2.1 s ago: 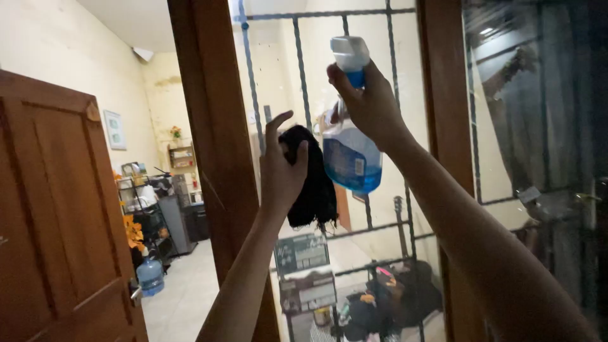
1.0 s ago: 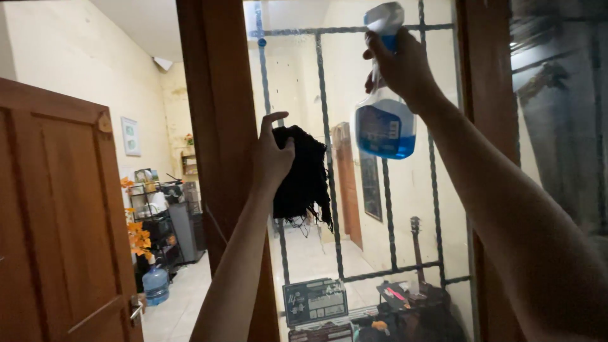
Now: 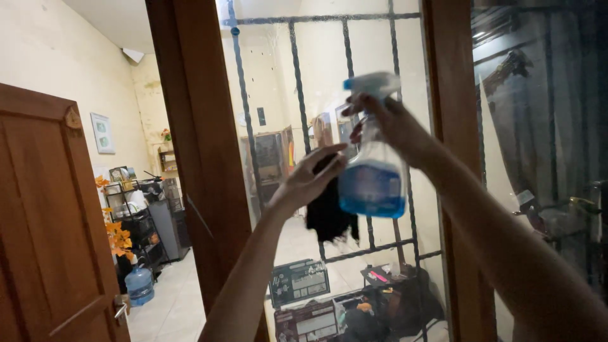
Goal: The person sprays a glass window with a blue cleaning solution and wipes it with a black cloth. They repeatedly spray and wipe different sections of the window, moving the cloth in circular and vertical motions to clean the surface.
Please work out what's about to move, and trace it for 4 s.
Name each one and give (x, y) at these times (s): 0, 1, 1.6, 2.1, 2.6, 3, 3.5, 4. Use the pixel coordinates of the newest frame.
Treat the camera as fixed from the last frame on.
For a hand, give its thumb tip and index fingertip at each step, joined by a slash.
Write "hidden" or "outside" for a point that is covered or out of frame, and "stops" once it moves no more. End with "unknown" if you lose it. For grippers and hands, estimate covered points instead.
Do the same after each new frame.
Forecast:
blue glass cleaner spray bottle: (372, 161) (304, 179) (263, 164) (263, 160) (265, 164) (268, 167) (264, 162) (263, 163)
black cloth: (330, 201) (347, 180) (373, 46) (292, 27) (305, 24) (300, 16) (274, 29) (279, 21)
left hand: (347, 162)/(348, 150) (300, 154)/(294, 160) (268, 147)/(264, 147) (262, 147)/(255, 153) (265, 150)/(256, 141) (270, 153)/(262, 144) (260, 141)/(266, 131) (261, 145)/(256, 146)
right hand: (350, 89)/(342, 108) (348, 146)/(341, 135) (360, 31)/(397, 22) (278, 43)/(267, 20) (285, 27)/(274, 1) (292, 30)/outside (273, 45)/(242, 34) (280, 38)/(249, 24)

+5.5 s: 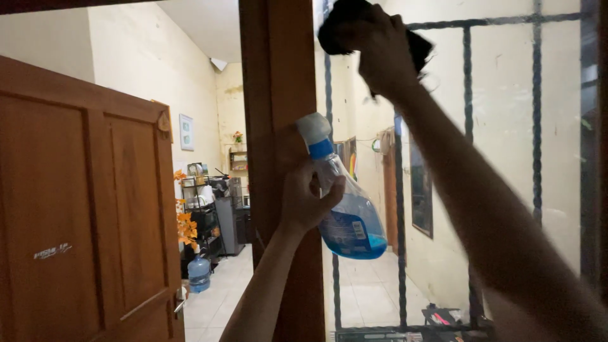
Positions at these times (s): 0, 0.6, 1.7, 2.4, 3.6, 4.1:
black cloth: (373, 40) (371, 65) (374, 37) (420, 40) (385, 59) (403, 78)
left hand: (342, 179)/(328, 184) (340, 175)/(330, 176) (346, 167)/(330, 173) (351, 178)/(340, 172) stops
right hand: (371, 57)/(340, 36) (372, 81)/(342, 74) (380, 50)/(347, 35) (413, 56)/(398, 21) (381, 71)/(355, 61) (392, 94)/(363, 78)

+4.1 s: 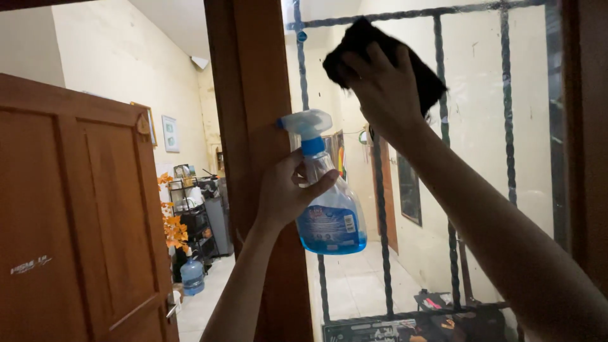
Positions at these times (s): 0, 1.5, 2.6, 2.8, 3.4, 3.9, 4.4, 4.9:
black cloth: (384, 69) (364, 62) (389, 90) (391, 60) (384, 85) (381, 64) (366, 79) (337, 82)
right hand: (373, 85)/(343, 70) (359, 79)/(327, 68) (374, 105)/(355, 100) (369, 78)/(358, 72) (377, 106)/(354, 94) (382, 73)/(362, 64) (369, 89)/(335, 57) (318, 104)/(296, 93)

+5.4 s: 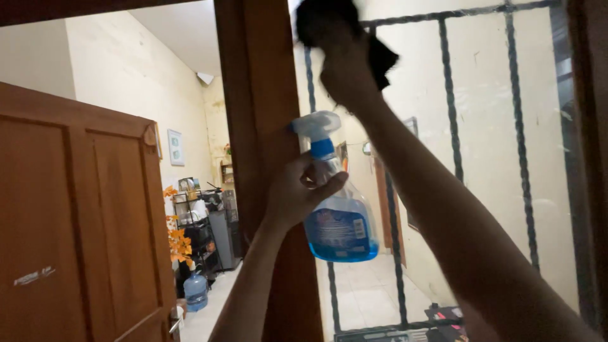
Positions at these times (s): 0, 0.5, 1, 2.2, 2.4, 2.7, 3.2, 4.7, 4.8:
blue glass cleaner spray bottle: (335, 199) (336, 199) (341, 198) (344, 192) (343, 192) (345, 194) (345, 191) (341, 195) (340, 195)
black cloth: (343, 40) (443, 38) (488, 38) (447, 28) (435, 68) (463, 31) (466, 26) (493, 1) (489, 1)
left hand: (343, 175)/(318, 183) (343, 174)/(319, 182) (349, 174)/(337, 169) (349, 168)/(339, 163) (349, 169)/(335, 170) (355, 171)/(344, 166) (353, 165)/(338, 159) (350, 170)/(338, 168) (349, 169)/(335, 172)
right hand: (334, 63)/(315, 38) (446, 63)/(438, 31) (476, 60)/(471, 8) (439, 44)/(424, 0) (433, 80)/(405, 54) (446, 41)/(430, 25) (454, 40)/(433, 1) (479, 16)/outside (474, 14)/outside

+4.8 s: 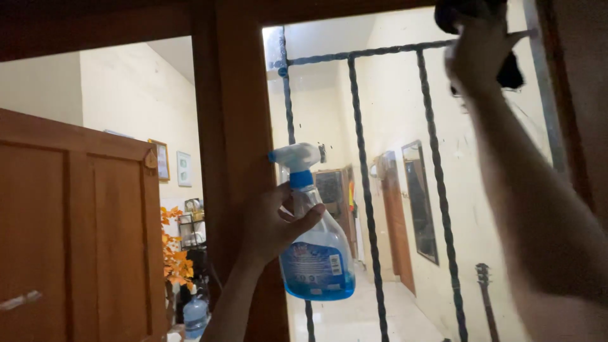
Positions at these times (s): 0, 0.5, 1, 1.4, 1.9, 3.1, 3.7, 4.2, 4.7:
black cloth: (480, 36) (320, 54) (496, 45) (463, 80) (537, 74) (489, 100) (478, 119) (475, 93) (477, 98)
left hand: (321, 207)/(309, 208) (324, 205)/(308, 208) (319, 210)/(308, 206) (309, 210)/(300, 201) (311, 209)/(302, 208) (317, 210)/(309, 205) (320, 208)/(309, 205) (316, 201)/(307, 199) (320, 202)/(310, 196)
right hand: (465, 49)/(448, 20) (305, 67)/(291, 44) (472, 65)/(472, 26) (452, 91)/(432, 69) (525, 86)/(518, 43) (485, 112)/(461, 95) (467, 137)/(445, 125) (459, 110)/(439, 92) (464, 100)/(445, 85)

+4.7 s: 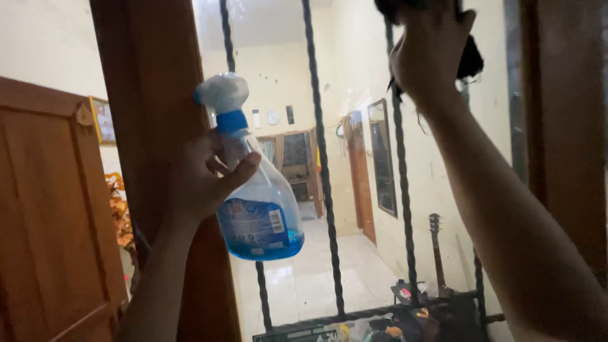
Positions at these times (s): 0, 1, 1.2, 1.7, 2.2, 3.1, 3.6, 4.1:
black cloth: (430, 33) (413, 35) (397, 77) (365, 66) (332, 68) (301, 57) (295, 54) (284, 59)
left hand: (254, 157)/(245, 151) (262, 158)/(240, 167) (261, 158)/(249, 161) (261, 155)/(245, 158) (260, 152)/(248, 156) (264, 150)/(245, 153) (256, 146)/(239, 150) (253, 148)/(232, 155)
right hand: (417, 36)/(397, 19) (409, 50)/(386, 42) (397, 90)/(364, 72) (366, 86)/(328, 58) (311, 81)/(303, 78) (301, 80)/(260, 59) (295, 74)/(245, 48) (284, 84)/(238, 62)

